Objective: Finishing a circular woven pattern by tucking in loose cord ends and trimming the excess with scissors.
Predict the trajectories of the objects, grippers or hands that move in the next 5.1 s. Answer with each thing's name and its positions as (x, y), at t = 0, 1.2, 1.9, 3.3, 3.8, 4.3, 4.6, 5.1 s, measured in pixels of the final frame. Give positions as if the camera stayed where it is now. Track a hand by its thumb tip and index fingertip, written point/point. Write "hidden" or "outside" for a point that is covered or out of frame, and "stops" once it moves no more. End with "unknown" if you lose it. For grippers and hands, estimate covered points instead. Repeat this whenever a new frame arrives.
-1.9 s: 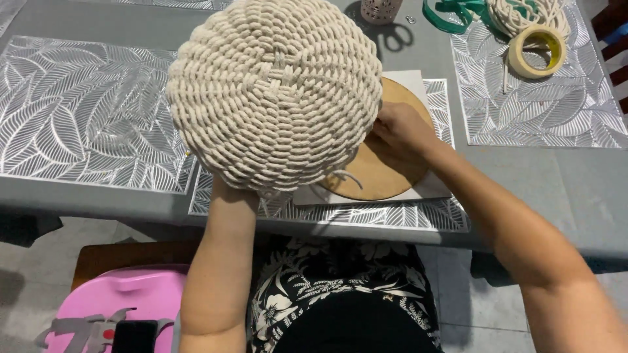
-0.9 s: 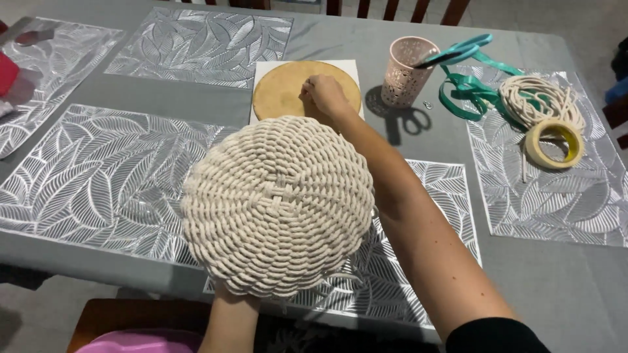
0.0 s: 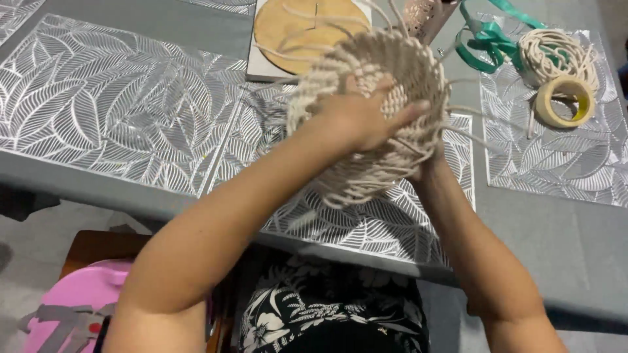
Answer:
round woven cream cord mat: (369, 113) (401, 170) (392, 174) (396, 167) stops
left hand: (429, 109)/(387, 82) (382, 161)/(389, 133) (391, 154)/(393, 126) (306, 220)/(309, 211) (325, 221)/(324, 214) (339, 212)/(337, 206) (343, 201)/(344, 193) (342, 232)/(339, 221)
right hand: (403, 77)/(351, 77) (414, 159)/(433, 132) (391, 153)/(392, 122) (477, 267)/(480, 267) (423, 251)/(425, 251) (392, 229)/(391, 224) (360, 213)/(359, 207) (357, 211)/(361, 208)

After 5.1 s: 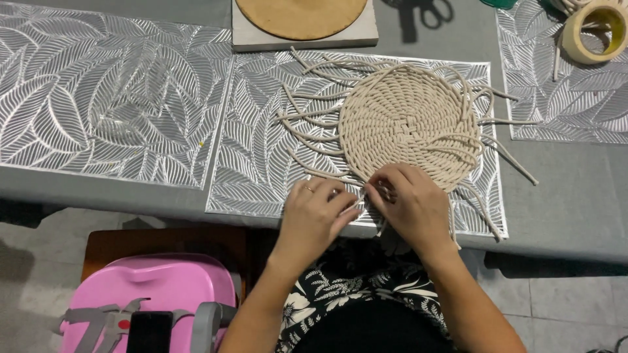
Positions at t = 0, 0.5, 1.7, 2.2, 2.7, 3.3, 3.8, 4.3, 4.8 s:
left hand: (358, 209)/(353, 199) (361, 186)/(356, 183) (363, 181)/(363, 160) (338, 163)/(343, 153) (360, 183)/(362, 167) (362, 189)/(362, 179) (373, 183)/(372, 172) (364, 188)/(366, 178) (365, 184)/(368, 175)
right hand: (371, 186)/(376, 182) (398, 179)/(397, 172) (438, 136)/(439, 102) unknown

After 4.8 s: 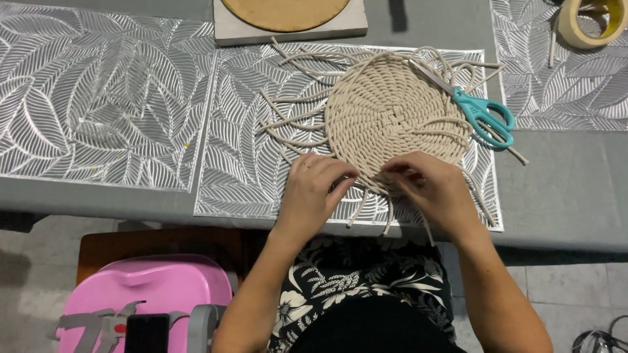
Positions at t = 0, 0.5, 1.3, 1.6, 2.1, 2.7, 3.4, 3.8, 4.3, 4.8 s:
left hand: (355, 183)/(358, 173) (360, 183)/(359, 171) (363, 181)/(364, 170) (366, 178)/(357, 168) (366, 177)/(356, 166) (362, 173)/(356, 165) (361, 178)/(357, 171) (371, 181)/(365, 173) (365, 181)/(360, 175) (363, 181)/(359, 174)
right hand: (389, 178)/(383, 168) (375, 190)/(374, 178) (374, 186)/(376, 180) (374, 179)/(374, 176) (373, 181)/(370, 172) (369, 184)/(373, 170) (377, 180)/(376, 169) (379, 176)/(373, 165) (376, 184)/(377, 172) (372, 186)/(379, 174)

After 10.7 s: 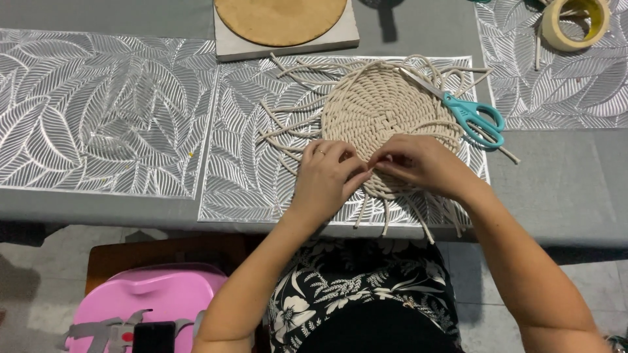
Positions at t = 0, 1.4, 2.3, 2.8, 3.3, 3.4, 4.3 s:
left hand: (368, 176)/(362, 169) (369, 178)/(361, 173) (359, 181)/(356, 179) (357, 182)/(356, 177) (356, 182)/(358, 170) (356, 181)/(358, 169) (363, 186)/(365, 173)
right hand: (375, 168)/(372, 164) (381, 179)/(378, 169) (373, 177)/(374, 165) (370, 179)/(375, 173) (375, 179)/(379, 174) (374, 182)/(379, 175) (373, 173)/(371, 165)

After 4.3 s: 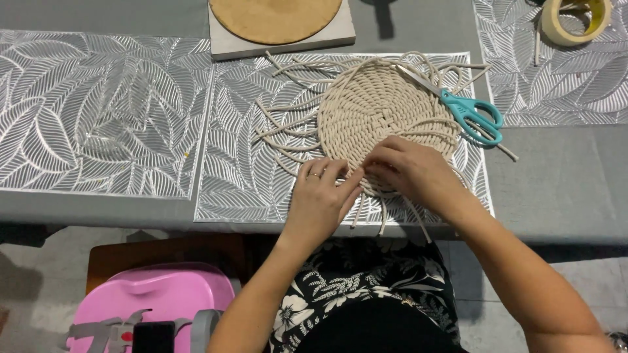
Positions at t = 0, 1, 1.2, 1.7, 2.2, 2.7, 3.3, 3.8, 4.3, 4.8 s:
teal-handled scissors: (457, 107) (496, 106) (517, 162) (426, 190) (401, 182) (398, 181) (396, 180) (394, 181) (542, 121) (531, 140)
small cream cord offcut: hidden hidden hidden hidden hidden hidden hidden hidden (198, 131) (210, 137)
left hand: (360, 185)/(362, 172) (365, 169)/(361, 168) (368, 171)/(363, 169) (365, 169)/(364, 167) (364, 171)/(366, 160) (361, 170)/(361, 161) (364, 169)/(360, 162) (364, 169)/(361, 163) (205, 132)/(203, 134) (374, 208)/(370, 170)
right hand: (370, 172)/(368, 163) (528, 136)/(513, 91) (499, 182)/(513, 170) (418, 210)/(436, 182) (395, 202)/(408, 170) (396, 198)/(409, 169) (405, 187)/(413, 169) (396, 192)/(409, 173) (521, 136)/(559, 130) (409, 183)/(398, 167)

